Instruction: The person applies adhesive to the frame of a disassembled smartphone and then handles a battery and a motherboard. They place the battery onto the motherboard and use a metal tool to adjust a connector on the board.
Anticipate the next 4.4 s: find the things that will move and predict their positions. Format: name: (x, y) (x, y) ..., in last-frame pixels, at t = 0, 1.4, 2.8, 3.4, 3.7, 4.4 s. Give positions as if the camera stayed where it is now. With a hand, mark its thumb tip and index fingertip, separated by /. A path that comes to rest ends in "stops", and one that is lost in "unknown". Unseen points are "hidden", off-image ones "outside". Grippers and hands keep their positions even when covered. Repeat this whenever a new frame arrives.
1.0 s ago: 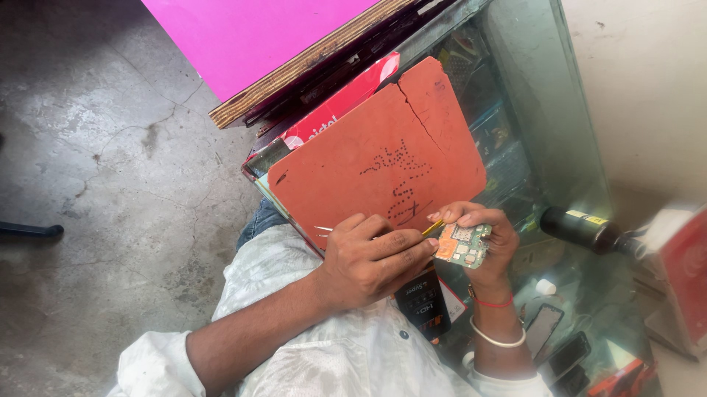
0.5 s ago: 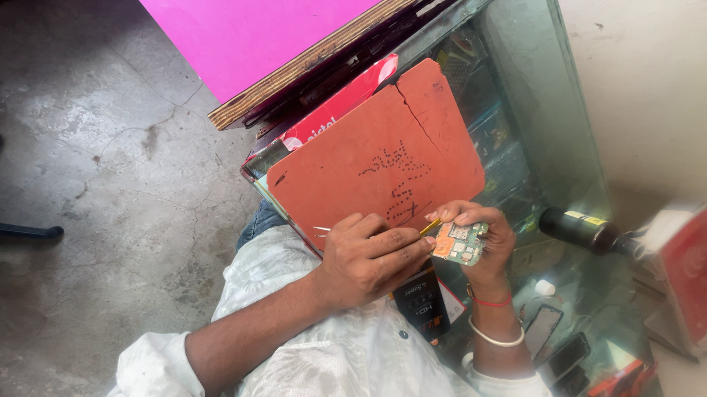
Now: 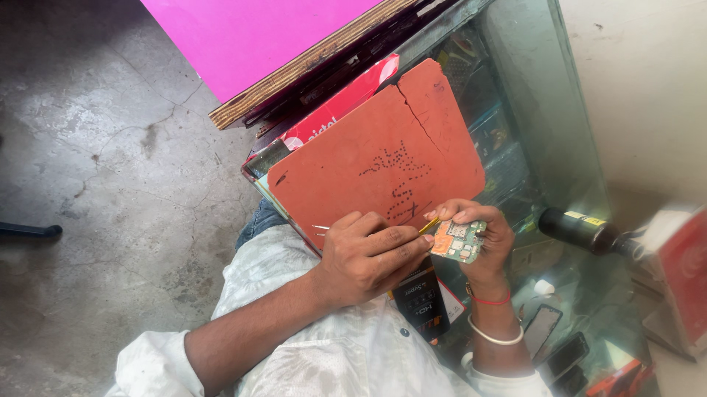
metal tweezers: (327, 230) (326, 231) (326, 231) (350, 230) (363, 229) (373, 217)
left hand: (422, 256)/(428, 240) (422, 255)/(426, 239) (423, 258)/(424, 245) (390, 254)/(411, 227) (381, 220)/(384, 180) (405, 236)/(412, 192)
right hand: (454, 228)/(461, 218) (451, 227)/(459, 218) (445, 234)/(457, 217) (443, 235)/(456, 220) (454, 227)/(455, 220) (468, 228)/(466, 223)

